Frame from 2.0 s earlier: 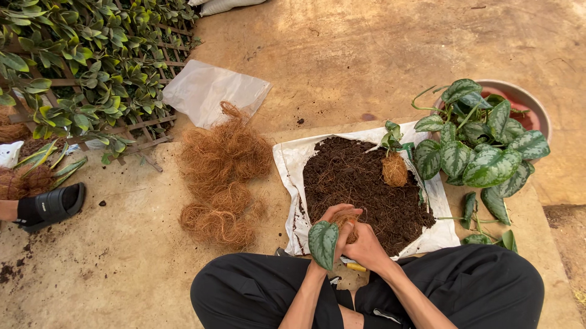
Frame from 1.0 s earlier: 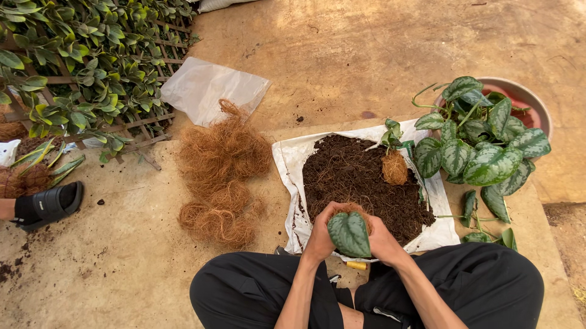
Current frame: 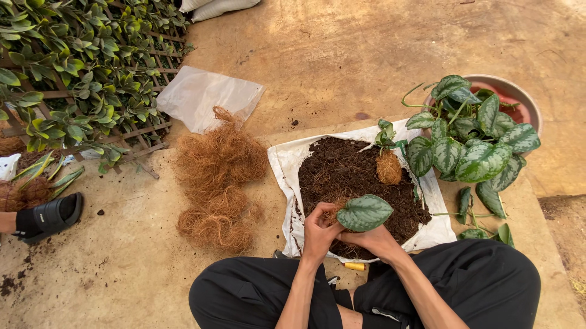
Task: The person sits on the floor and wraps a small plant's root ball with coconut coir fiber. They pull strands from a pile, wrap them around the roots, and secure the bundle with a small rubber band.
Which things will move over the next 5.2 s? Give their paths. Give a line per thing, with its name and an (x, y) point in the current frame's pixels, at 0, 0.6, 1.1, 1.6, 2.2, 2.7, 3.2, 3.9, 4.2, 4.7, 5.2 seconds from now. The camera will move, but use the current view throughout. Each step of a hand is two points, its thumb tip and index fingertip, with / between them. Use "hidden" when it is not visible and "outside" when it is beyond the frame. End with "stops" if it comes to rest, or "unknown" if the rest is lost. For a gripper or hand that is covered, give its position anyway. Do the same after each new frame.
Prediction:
coir-wrapped plant cutting with a single leaf: (344, 216) (357, 214) (344, 210) (345, 206) (340, 212) (321, 207) (332, 207) (341, 216) (340, 219) (335, 216) (330, 206)
left hand: (346, 220)/(340, 209) (370, 249)/(349, 194) (360, 234)/(348, 204) (364, 236)/(338, 199) (338, 215)/(321, 203) (316, 208)/(300, 203) (337, 213)/(329, 204) (333, 219)/(322, 208) (335, 217)/(321, 207) (325, 209)/(314, 205) (328, 214)/(312, 208)
right hand: (341, 239)/(340, 225) (349, 223)/(354, 204) (333, 235)/(357, 188) (334, 229)/(353, 200) (352, 217)/(347, 211) (368, 207)/(368, 201) (342, 226)/(348, 199) (354, 213)/(350, 224) (351, 216)/(344, 219) (360, 209)/(368, 198) (336, 231)/(346, 204)

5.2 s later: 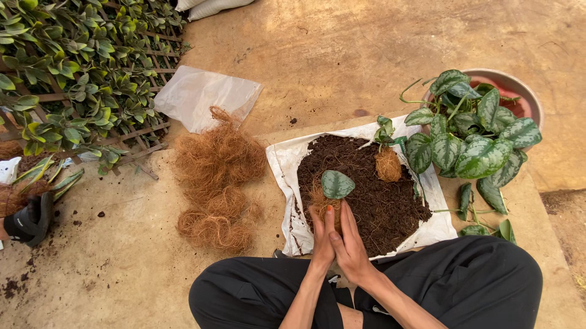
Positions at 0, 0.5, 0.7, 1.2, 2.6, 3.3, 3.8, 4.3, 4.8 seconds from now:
coir-wrapped plant cutting with a single leaf: (329, 205) (337, 211) (336, 215) (340, 219) (337, 210) (347, 214) (349, 211) (359, 212) (359, 212)
left hand: (327, 213)/(311, 207) (333, 217)/(321, 209) (328, 215)/(319, 209) (334, 213)/(345, 209) (341, 212)/(344, 207) (346, 219)/(338, 198) (353, 218)/(339, 195) (347, 221)/(345, 197) (354, 224)/(346, 195)
right hand: (335, 231)/(344, 202) (353, 215)/(344, 205) (351, 217)/(341, 208) (354, 216)/(349, 207) (345, 219)/(350, 203) (353, 211)/(352, 207) (364, 205)/(363, 198) (348, 212)/(355, 199) (366, 207)/(367, 193)

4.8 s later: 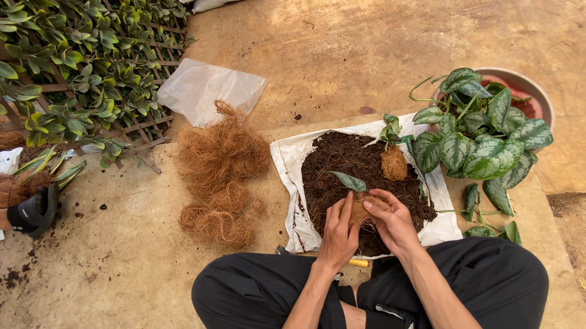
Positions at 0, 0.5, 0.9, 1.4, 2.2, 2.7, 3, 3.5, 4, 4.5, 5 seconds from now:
coir-wrapped plant cutting with a single leaf: (362, 209) (356, 215) (351, 217) (345, 219) (346, 214) (355, 217) (363, 221) (360, 230) (343, 219) (335, 214) (340, 218)
left hand: (357, 221)/(349, 192) (362, 218)/(351, 193) (347, 218)/(348, 197) (350, 213)/(343, 202) (355, 223)/(344, 196) (359, 246)/(346, 199) (360, 237)/(335, 190) (372, 256)/(360, 204) (358, 237)/(353, 216) (357, 226)/(345, 201) (365, 236)/(349, 198)
right hand: (369, 204)/(370, 191) (372, 199)/(374, 192) (368, 200)/(368, 192) (372, 203)/(378, 190) (357, 210)/(356, 195) (349, 208)/(356, 191) (373, 196)/(365, 194) (361, 206)/(355, 210) (344, 217)/(351, 189) (341, 246)/(344, 195) (341, 237)/(340, 213)

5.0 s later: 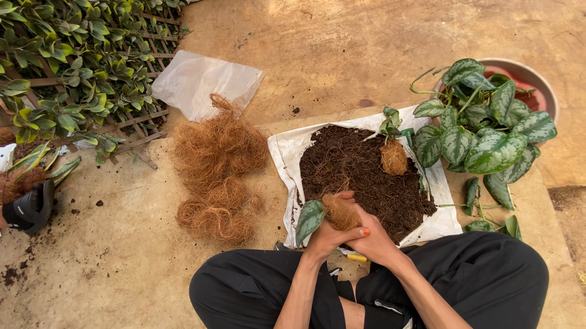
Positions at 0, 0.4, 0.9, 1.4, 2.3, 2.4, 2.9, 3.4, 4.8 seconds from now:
coir-wrapped plant cutting with a single leaf: (340, 213) (328, 212) (341, 220) (347, 221) (338, 223) (339, 224) (340, 220) (333, 218) (341, 200)
left hand: (365, 232)/(348, 193) (354, 221)/(344, 198) (365, 234)/(357, 199) (356, 255)/(350, 188) (344, 216)/(348, 207) (349, 221)/(353, 211) (357, 218)/(354, 207) (334, 204)/(336, 205) (348, 215)/(332, 194)
right hand: (341, 233)/(339, 208) (344, 231)/(340, 199) (342, 244)/(342, 210) (340, 234)/(342, 215) (337, 250)/(338, 212) (337, 251)/(338, 214) (339, 238)/(339, 219) (342, 242)/(346, 205) (343, 219)/(338, 199)

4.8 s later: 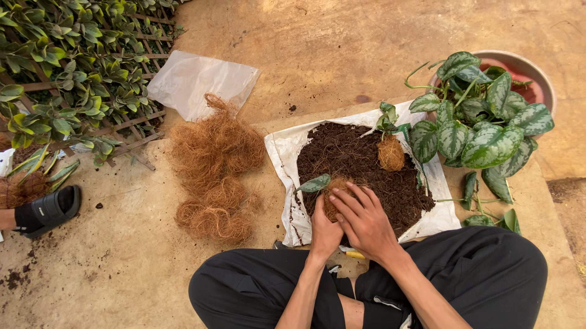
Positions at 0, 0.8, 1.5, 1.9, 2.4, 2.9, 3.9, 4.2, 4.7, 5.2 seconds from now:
coir-wrapped plant cutting with a single leaf: (339, 198) (350, 210) (360, 222) (359, 225) (360, 222) (346, 208) (341, 215) (340, 215) (327, 209) (332, 205)
left hand: (346, 213)/(330, 192) (354, 218)/(346, 194) (372, 240)/(370, 214) (367, 225)/(359, 218) (354, 214)/(358, 211) (336, 201)/(336, 206) (328, 208)/(334, 211) (328, 206)/(331, 197) (309, 198)/(329, 191) (323, 200)/(334, 194)
right hand: (340, 217)/(335, 197) (347, 208)/(355, 193) (374, 188)/(374, 206) (380, 188)/(378, 211) (383, 189)/(377, 203) (376, 193)/(382, 190) (352, 206)/(335, 205) (353, 205)/(337, 199) (350, 207)/(344, 201) (331, 221)/(345, 190)

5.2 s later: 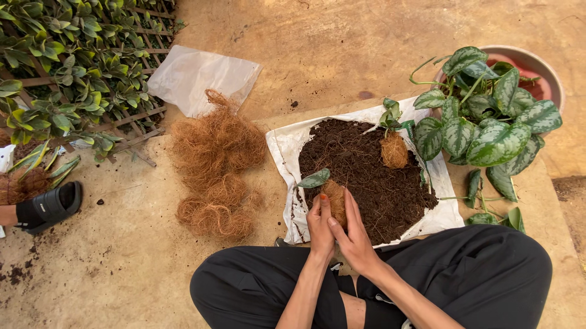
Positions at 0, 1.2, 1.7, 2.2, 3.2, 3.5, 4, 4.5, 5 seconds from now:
coir-wrapped plant cutting with a single leaf: (333, 203) (356, 200) (354, 198) (351, 206) stops
left hand: (324, 198)/(336, 192) (345, 203)/(344, 192) (342, 203)/(341, 193) (342, 207)/(337, 199) (339, 250)/(338, 245) (340, 254)/(341, 245) (343, 254)/(344, 239) (357, 250)/(356, 240) (353, 248)/(353, 237)
right hand: (332, 219)/(347, 189) (354, 203)/(364, 190) (350, 202)/(365, 189) (352, 207)/(360, 192) (362, 257)/(357, 247) (357, 253)/(358, 251) (356, 244)/(355, 239) (364, 235)/(359, 227) (360, 236)/(355, 225)

